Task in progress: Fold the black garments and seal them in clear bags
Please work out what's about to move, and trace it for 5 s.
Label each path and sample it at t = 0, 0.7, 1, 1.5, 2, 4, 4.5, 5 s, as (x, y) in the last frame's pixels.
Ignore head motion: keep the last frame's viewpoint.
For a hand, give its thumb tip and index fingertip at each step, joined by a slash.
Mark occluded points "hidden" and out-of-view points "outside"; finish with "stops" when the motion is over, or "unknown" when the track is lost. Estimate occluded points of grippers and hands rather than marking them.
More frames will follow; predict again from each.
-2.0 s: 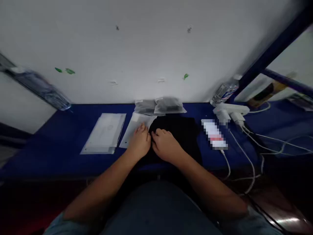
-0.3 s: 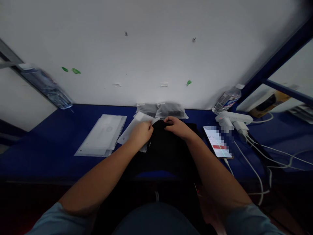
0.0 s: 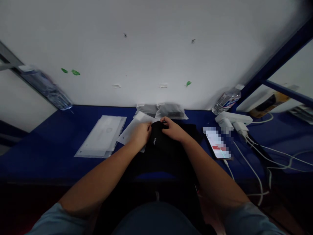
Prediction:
right hand: (164, 132)/(161, 125) (167, 128)/(165, 117) (167, 129)/(163, 119) (154, 150)/(153, 128) (153, 143)/(152, 128) (158, 132)/(152, 126) (159, 131)/(150, 133) (160, 128)/(158, 127)

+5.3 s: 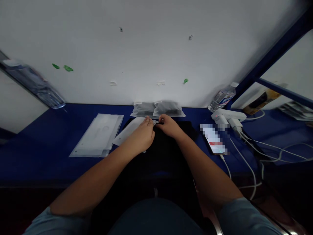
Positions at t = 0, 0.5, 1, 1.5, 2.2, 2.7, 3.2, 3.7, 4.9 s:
folded black garment: (156, 134) (156, 133) (156, 132) (156, 128) (146, 127) (146, 126) (145, 128) (145, 137) (146, 140)
frosted clear zip bag: (134, 130) (133, 130) (134, 130) (134, 129) (144, 129) (144, 128) (144, 130) (144, 136) (145, 139)
left hand: (151, 130)/(154, 120) (150, 135)/(150, 123) (149, 131)/(150, 121) (150, 131)/(151, 121) (157, 155)/(159, 130) (152, 143)/(159, 133) (155, 149)/(160, 139) (152, 115)/(153, 118) (157, 120)/(157, 121)
right hand: (156, 125)/(159, 123) (161, 130)/(170, 132) (156, 123)/(159, 122) (151, 129)/(157, 122) (155, 127)/(164, 120) (152, 130)/(161, 124) (155, 127)/(160, 125) (155, 127)/(158, 121) (158, 124)/(162, 123)

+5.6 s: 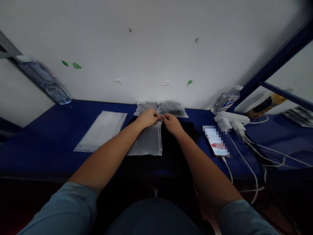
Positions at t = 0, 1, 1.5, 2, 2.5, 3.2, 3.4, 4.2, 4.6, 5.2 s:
folded black garment: (148, 140) (149, 136) (151, 135) (149, 135) (148, 135) (148, 138) (148, 138) (148, 133) (145, 132) (142, 130)
frosted clear zip bag: (148, 139) (148, 135) (150, 134) (148, 135) (147, 134) (148, 137) (148, 137) (148, 133) (144, 132) (140, 130)
left hand: (160, 118)/(159, 121) (157, 113)/(156, 116) (156, 113)/(155, 116) (155, 113)/(155, 116) (154, 113)/(155, 115) (158, 115)/(158, 117) (158, 114)/(158, 116) (159, 130)/(159, 121) (156, 129)/(155, 123) (155, 128)/(156, 124)
right hand: (161, 116)/(163, 122) (160, 121)/(161, 123) (160, 122)/(166, 128) (155, 132)/(154, 128) (153, 136)/(155, 132) (157, 116)/(158, 123) (156, 118)/(159, 126) (158, 122)/(162, 129) (156, 124)/(160, 131) (157, 126)/(160, 132)

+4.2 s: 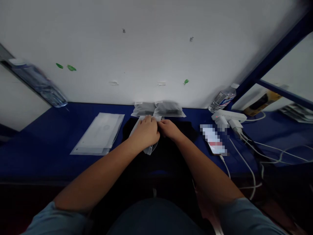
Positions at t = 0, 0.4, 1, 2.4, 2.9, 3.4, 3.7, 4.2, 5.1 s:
folded black garment: (146, 134) (142, 133) (140, 131) (143, 138) (141, 130) (142, 129) (139, 129) (142, 134) (144, 136)
frosted clear zip bag: (146, 134) (142, 133) (138, 131) (143, 137) (141, 129) (142, 128) (139, 127) (142, 134) (144, 136)
left hand: (156, 131)/(156, 121) (153, 129)/(153, 124) (152, 128)/(153, 125) (159, 116)/(155, 120) (154, 133)/(154, 121) (155, 137)/(154, 123) (147, 137)/(150, 122) (161, 119)/(162, 117) (161, 116)/(153, 116)
right hand: (156, 123)/(160, 129) (154, 125)/(158, 131) (154, 126)/(157, 132) (152, 127)/(158, 133) (154, 127)/(159, 133) (154, 128)/(158, 133) (153, 129)/(157, 133) (153, 128)/(159, 131) (152, 131)/(160, 134)

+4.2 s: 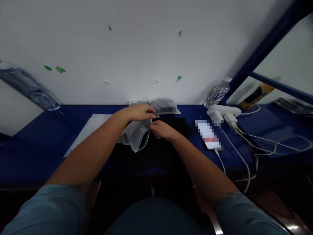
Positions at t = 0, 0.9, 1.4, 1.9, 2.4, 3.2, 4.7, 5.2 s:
folded black garment: (135, 134) (137, 135) (137, 132) (136, 130) (142, 132) (135, 125) (144, 104) (141, 105)
frosted clear zip bag: (135, 134) (137, 135) (137, 132) (136, 130) (142, 132) (135, 125) (144, 104) (141, 105)
left hand: (154, 117)/(156, 115) (155, 114)/(147, 115) (149, 111)/(142, 114) (145, 108)/(141, 112) (154, 120)/(146, 116) (137, 138)/(141, 120) (145, 114)/(145, 103) (144, 139)/(142, 126)
right hand: (146, 126)/(153, 130) (145, 130)/(153, 133) (146, 127)/(150, 133) (144, 132)/(152, 135) (154, 128)/(155, 134) (158, 129)/(156, 132) (156, 128)/(156, 131) (159, 138)/(156, 134)

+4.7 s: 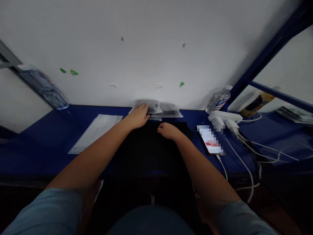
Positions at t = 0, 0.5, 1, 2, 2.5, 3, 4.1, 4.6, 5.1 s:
left hand: (148, 116)/(148, 105) (147, 140)/(144, 128) (144, 138)/(145, 127) (127, 165)/(140, 155) (122, 162)/(128, 159) (129, 128)/(128, 131) (143, 132)/(146, 126) (144, 138)/(152, 133) (145, 136)/(151, 133)
right hand: (159, 130)/(158, 134) (161, 140)/(158, 136) (162, 150)/(162, 137) (182, 161)/(170, 151) (195, 163)/(186, 155) (183, 126)/(181, 127) (157, 132)/(160, 122) (159, 141)/(153, 127) (177, 134)/(168, 126)

